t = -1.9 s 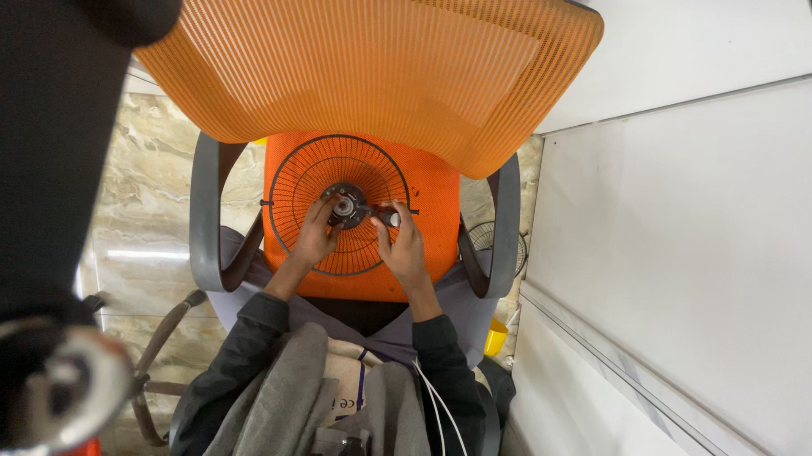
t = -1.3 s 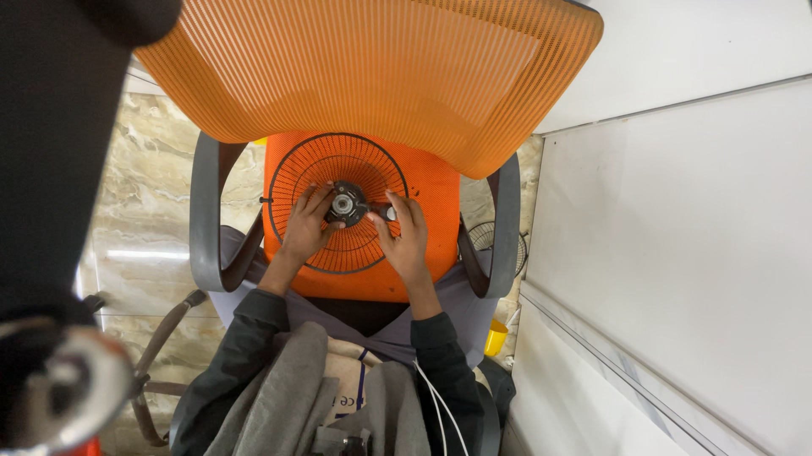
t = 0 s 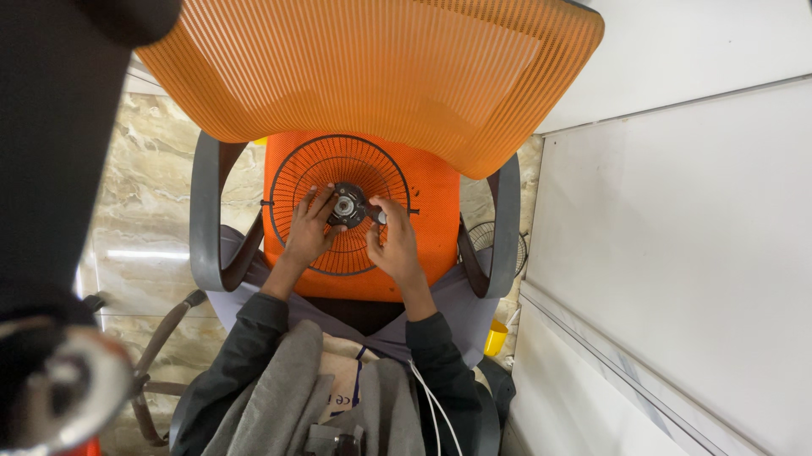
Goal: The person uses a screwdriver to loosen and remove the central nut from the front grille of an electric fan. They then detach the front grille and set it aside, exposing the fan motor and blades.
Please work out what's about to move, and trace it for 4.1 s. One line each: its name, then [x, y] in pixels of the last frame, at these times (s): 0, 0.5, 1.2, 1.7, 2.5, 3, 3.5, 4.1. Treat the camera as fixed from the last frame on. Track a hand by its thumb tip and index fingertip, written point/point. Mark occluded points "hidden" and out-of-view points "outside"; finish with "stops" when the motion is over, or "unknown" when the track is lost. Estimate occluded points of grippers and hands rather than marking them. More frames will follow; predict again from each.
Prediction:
black wire fan grille with motor hub: [340, 205] [340, 205] [340, 205] [341, 205] [343, 204] [351, 202] stops
dark-handled screwdriver with silver cap: [376, 214] [370, 213] [373, 214] [371, 213] [372, 213] [379, 209] [382, 212] [395, 214]
left hand: [345, 229]/[335, 196] [346, 230]/[334, 195] [346, 230]/[335, 195] [348, 228]/[336, 197] [287, 216]/[307, 202] [301, 218]/[312, 199] [304, 201]/[297, 191] [361, 222]/[357, 190]
right hand: [372, 224]/[375, 198] [363, 218]/[373, 197] [365, 221]/[372, 199] [364, 221]/[369, 201] [366, 216]/[371, 199] [371, 214]/[383, 194] [369, 210]/[379, 191] [383, 213]/[403, 200]

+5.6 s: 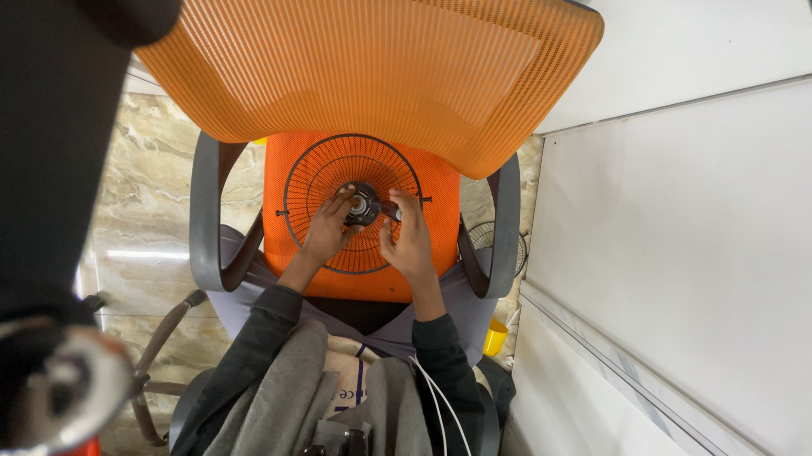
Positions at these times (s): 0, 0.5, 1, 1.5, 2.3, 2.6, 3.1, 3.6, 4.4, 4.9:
right hand: [384, 219]/[393, 194] [379, 217]/[389, 194] [377, 218]/[380, 196] [383, 216]/[391, 194] [371, 213]/[379, 197] [376, 215]/[384, 196] [379, 216]/[388, 196] [377, 220]/[388, 200] [372, 219]/[375, 203] [369, 219]/[385, 195]

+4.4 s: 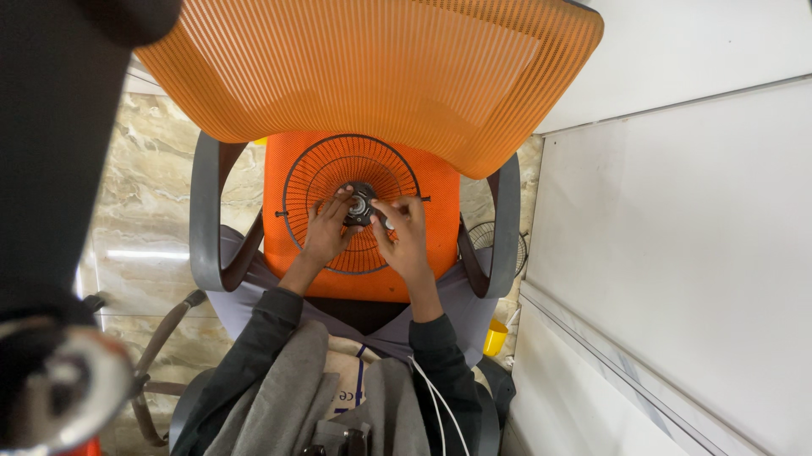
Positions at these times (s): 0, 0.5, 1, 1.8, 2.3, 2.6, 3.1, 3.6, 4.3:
left hand: [360, 229]/[354, 200] [350, 221]/[354, 201] [349, 219]/[355, 201] [352, 223]/[349, 199] [356, 225]/[354, 201] [359, 225]/[350, 200] [363, 224]/[353, 202] [352, 214]/[348, 204] [363, 226]/[349, 200]
right hand: [372, 219]/[375, 203] [369, 219]/[385, 195] [369, 216]/[385, 202] [371, 221]/[383, 201] [374, 223]/[376, 200] [363, 220]/[375, 205] [369, 220]/[380, 205] [385, 232]/[397, 215] [381, 229]/[395, 213]

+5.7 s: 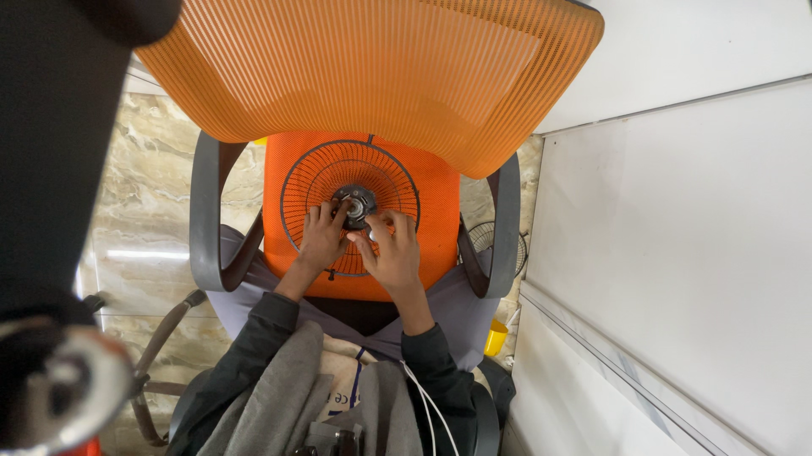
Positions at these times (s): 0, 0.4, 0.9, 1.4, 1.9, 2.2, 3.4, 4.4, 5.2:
right hand: [353, 237]/[368, 219] [362, 240]/[359, 223] [365, 241]/[363, 221] [370, 242]/[361, 223] [373, 244]/[361, 229] [361, 236]/[367, 219] [370, 242]/[366, 217] [370, 232]/[369, 210] [355, 244]/[361, 229]

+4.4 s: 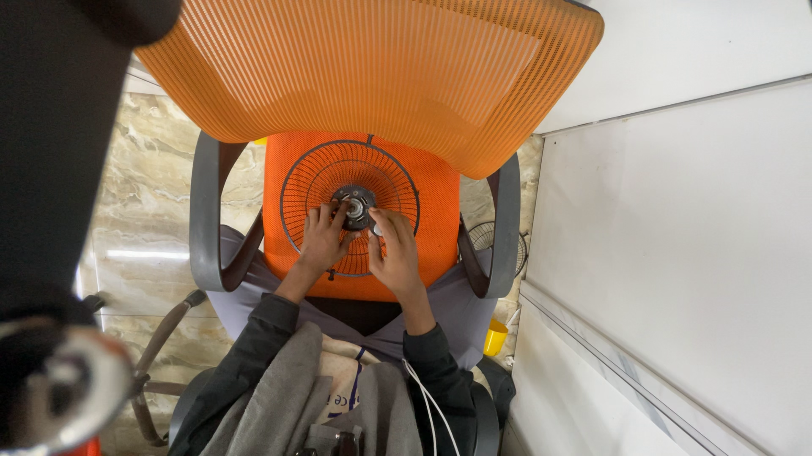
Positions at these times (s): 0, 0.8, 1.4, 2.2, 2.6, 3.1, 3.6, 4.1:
left hand: [359, 234]/[345, 200] [354, 234]/[345, 201] [355, 234]/[345, 201] [313, 204]/[298, 180] [293, 224]/[281, 200] [346, 243]/[331, 210] [359, 237]/[345, 201] [351, 238]/[348, 209]
right hand: [371, 232]/[370, 210] [356, 244]/[362, 229] [361, 235]/[365, 216] [358, 244]/[371, 224] [363, 241]/[374, 225] [374, 240]/[385, 225] [375, 240]/[387, 226] [353, 240]/[376, 226]

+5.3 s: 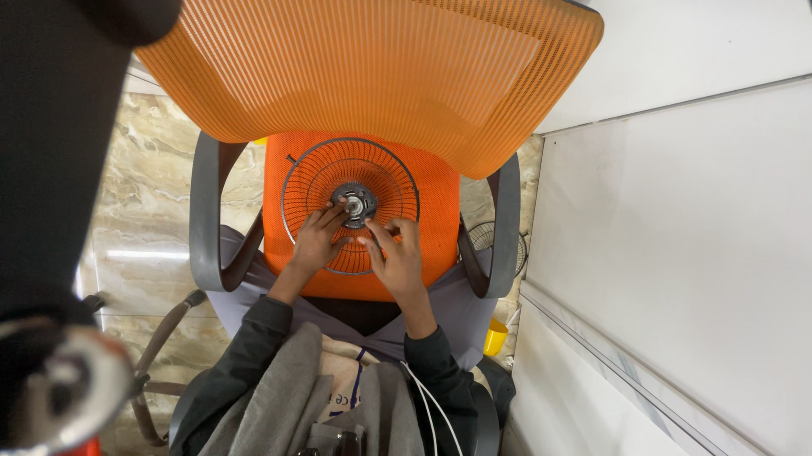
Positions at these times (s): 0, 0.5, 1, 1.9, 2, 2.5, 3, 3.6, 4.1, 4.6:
right hand: [361, 241]/[368, 221] [354, 243]/[366, 221] [356, 242]/[371, 222] [377, 237]/[380, 214] [376, 241]/[374, 218] [363, 239]/[362, 219] [367, 239]/[367, 219] [364, 238]/[363, 215] [362, 237]/[364, 216] [360, 244]/[359, 223]

